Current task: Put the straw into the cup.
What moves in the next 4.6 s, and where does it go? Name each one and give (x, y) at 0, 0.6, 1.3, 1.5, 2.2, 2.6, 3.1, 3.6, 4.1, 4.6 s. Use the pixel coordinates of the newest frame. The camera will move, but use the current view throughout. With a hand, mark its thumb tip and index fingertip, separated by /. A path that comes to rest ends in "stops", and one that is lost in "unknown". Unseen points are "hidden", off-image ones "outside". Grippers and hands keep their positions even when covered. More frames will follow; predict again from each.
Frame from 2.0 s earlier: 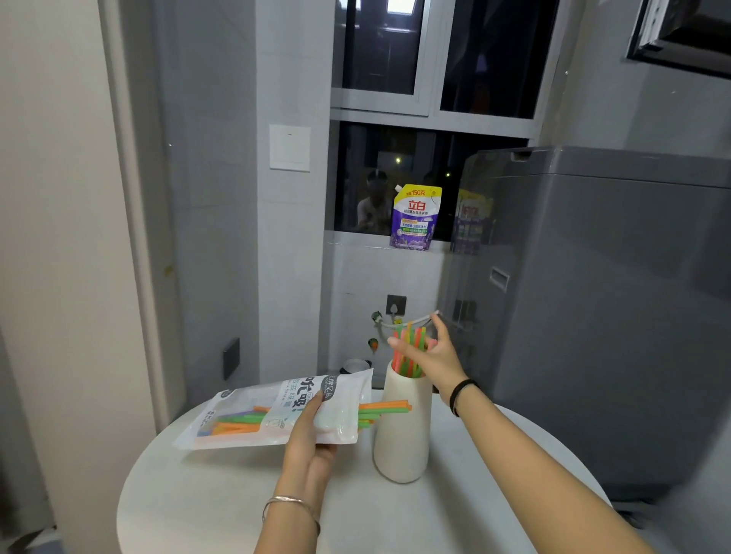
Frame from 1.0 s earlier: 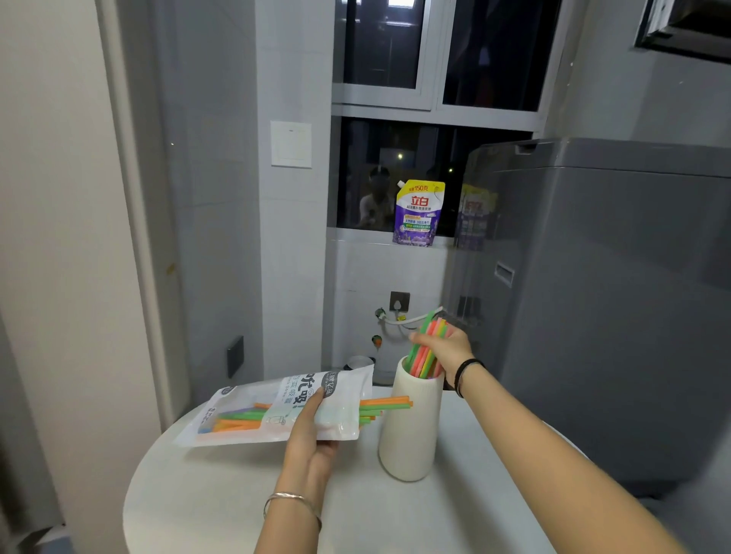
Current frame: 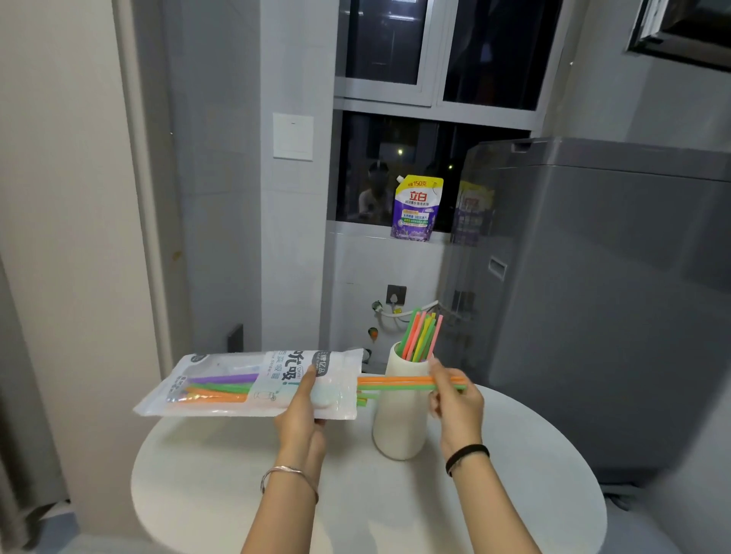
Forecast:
white plastic straw wrapper: (256, 385) (276, 397) (280, 393) (276, 391) (277, 387) (291, 318) (272, 356) (268, 389) (289, 393) (291, 391)
bunch of orange and green straws: (388, 383) (452, 352) (437, 306) (426, 326) (415, 338) hidden hidden hidden hidden hidden
bunch of purple, blue and pink straws: hidden hidden hidden hidden hidden (307, 337) (317, 374) (368, 380) (383, 380) (410, 376)
left hand: (319, 367)/(300, 367) (331, 374)/(317, 373) (334, 371)/(323, 370) (331, 370)/(318, 368) (331, 367)/(316, 367) (358, 355)/(343, 348) (338, 363)/(318, 357) (325, 367)/(316, 368) (344, 375)/(333, 373) (349, 376)/(338, 373)
right hand: (429, 359)/(432, 378) (451, 328)/(442, 355) (421, 288)/(429, 316) (408, 305)/(425, 307) (426, 306)/(417, 297) (401, 384)/(377, 372) (386, 376)/(378, 384) (401, 362)/(391, 371) (399, 359)/(394, 363) (402, 354)/(396, 359)

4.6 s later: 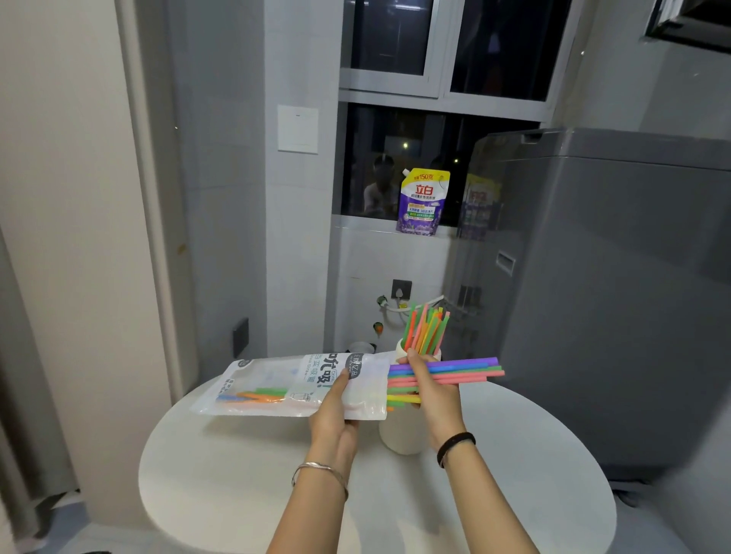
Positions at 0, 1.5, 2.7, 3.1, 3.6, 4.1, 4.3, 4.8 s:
white plastic straw wrapper: (297, 386) (300, 388) (290, 385) (267, 354) (271, 388) (299, 388) (299, 391) (279, 392)
bunch of purple, blue and pink straws: (417, 372) (451, 288) (417, 335) hidden hidden hidden hidden hidden
bunch of yellow, orange and green straws: hidden (389, 393) (381, 388) (382, 401) (388, 385) (449, 377) (469, 355) (480, 264)
bunch of orange, red, green and blue straws: hidden hidden hidden hidden (245, 400) (267, 400) (268, 404) (252, 406)
left hand: (355, 371)/(343, 368) (352, 368)/(337, 368) (342, 364)/(330, 362) (341, 358)/(321, 356) (333, 372)/(317, 372) (354, 371)/(340, 369) (352, 370)/(340, 368) (334, 368)/(323, 368)
right hand: (409, 350)/(402, 354) (441, 257)/(437, 287) (425, 299)/(417, 288) (390, 374)/(382, 389) (427, 357)/(425, 374) (418, 357)/(409, 376) (434, 334)/(417, 366) (466, 246)/(453, 285)

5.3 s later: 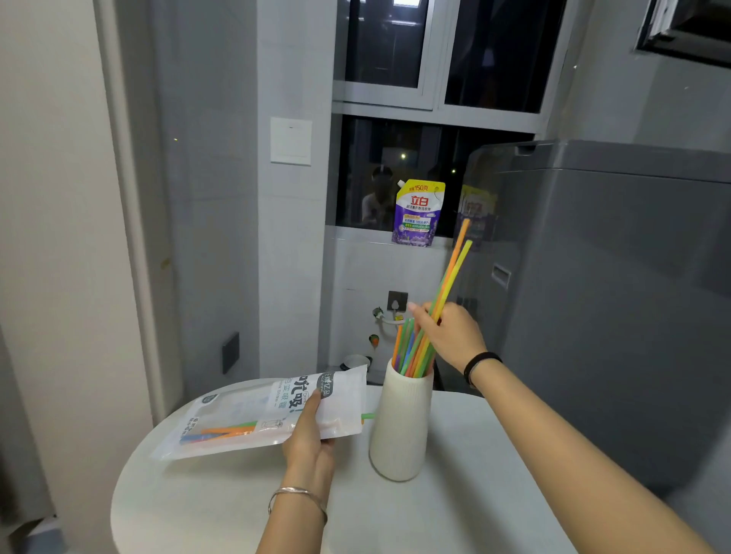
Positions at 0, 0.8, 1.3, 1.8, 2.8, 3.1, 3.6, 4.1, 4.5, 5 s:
white plastic straw wrapper: (267, 412) (269, 410) (255, 397) (309, 333) (280, 318) (285, 323) (279, 396) (282, 405) (277, 400) (294, 371)
bunch of yellow, orange and green straws: (439, 305) (417, 356) hidden hidden hidden hidden hidden hidden hidden hidden
bunch of orange, red, green and blue straws: (238, 430) (238, 427) (230, 409) (328, 351) (328, 395) (327, 392) (387, 408) (458, 395) (510, 352) (416, 323)
left hand: (324, 389)/(311, 389) (328, 388)/(315, 387) (317, 377)/(306, 376) (352, 372)/(342, 364) (338, 360)/(330, 358) (337, 361)/(328, 358) (328, 386)/(323, 384) (333, 389)/(329, 385) (337, 393)/(327, 394) (339, 381)/(343, 381)
right hand: (410, 302)/(420, 334) (409, 314)/(414, 281) (396, 360)/(388, 355) (349, 432)/(338, 423) (382, 437)/(361, 436) (371, 430)/(368, 439) (393, 388)/(383, 392) (431, 371)/(406, 371) (497, 323)/(489, 363) (371, 327)/(382, 368)

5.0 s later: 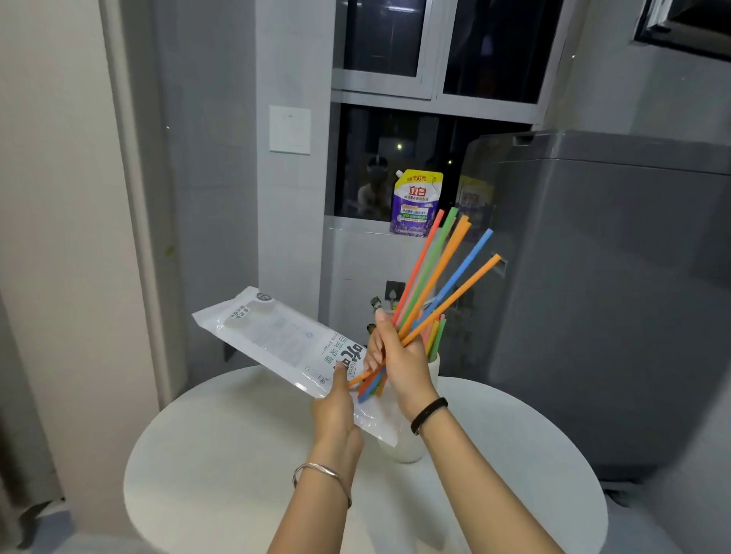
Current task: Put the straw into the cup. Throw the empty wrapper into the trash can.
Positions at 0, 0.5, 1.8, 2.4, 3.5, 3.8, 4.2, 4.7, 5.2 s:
white plastic straw wrapper: (299, 354) (280, 372) (287, 374) (287, 375) (292, 373) (321, 355) (338, 363) (296, 425) (3, 488)
bunch of orange, red, green and blue straws: (418, 306) (480, 274) (434, 309) (426, 326) (414, 344) hidden hidden hidden hidden
left hand: (343, 364)/(346, 365) (319, 370)/(319, 370) (323, 371)/(321, 371) (323, 373)/(322, 371) (324, 363)/(325, 364) (336, 350)/(347, 354) (320, 352)/(278, 307) (272, 394)/(252, 405) outside
right hand: (375, 311)/(386, 349) (447, 275)/(439, 300) (415, 295)/(403, 307) (407, 306)/(408, 291) (403, 324)/(401, 301) (396, 334)/(392, 315) (369, 385)/(372, 343) (336, 396)/(340, 364) (234, 449)/(227, 439)

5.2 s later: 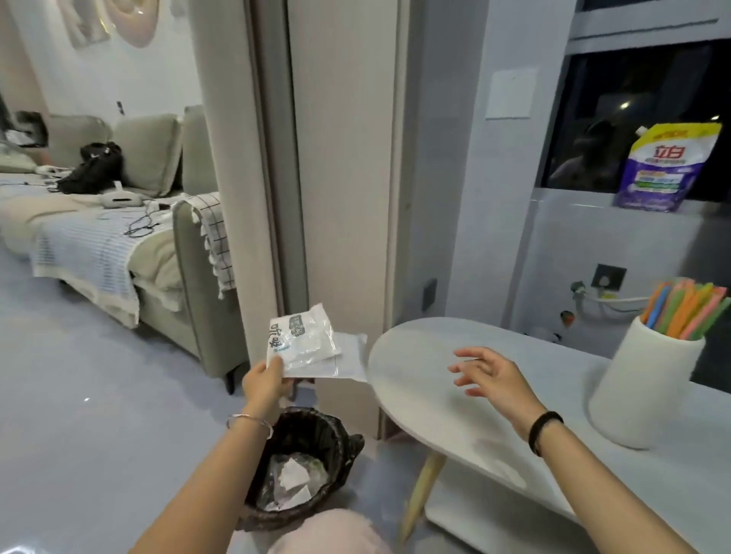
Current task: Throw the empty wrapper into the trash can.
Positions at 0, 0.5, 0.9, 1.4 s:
white plastic straw wrapper: (315, 345) (274, 454) (266, 448) (307, 446)
left hand: (279, 363)/(288, 363) (258, 484)/(259, 484) (267, 478)/(246, 452) (284, 479)/(275, 492)
right hand: (461, 362)/(453, 354) (382, 411)/(376, 407) (371, 416)/(366, 414) (388, 414)/(382, 413)

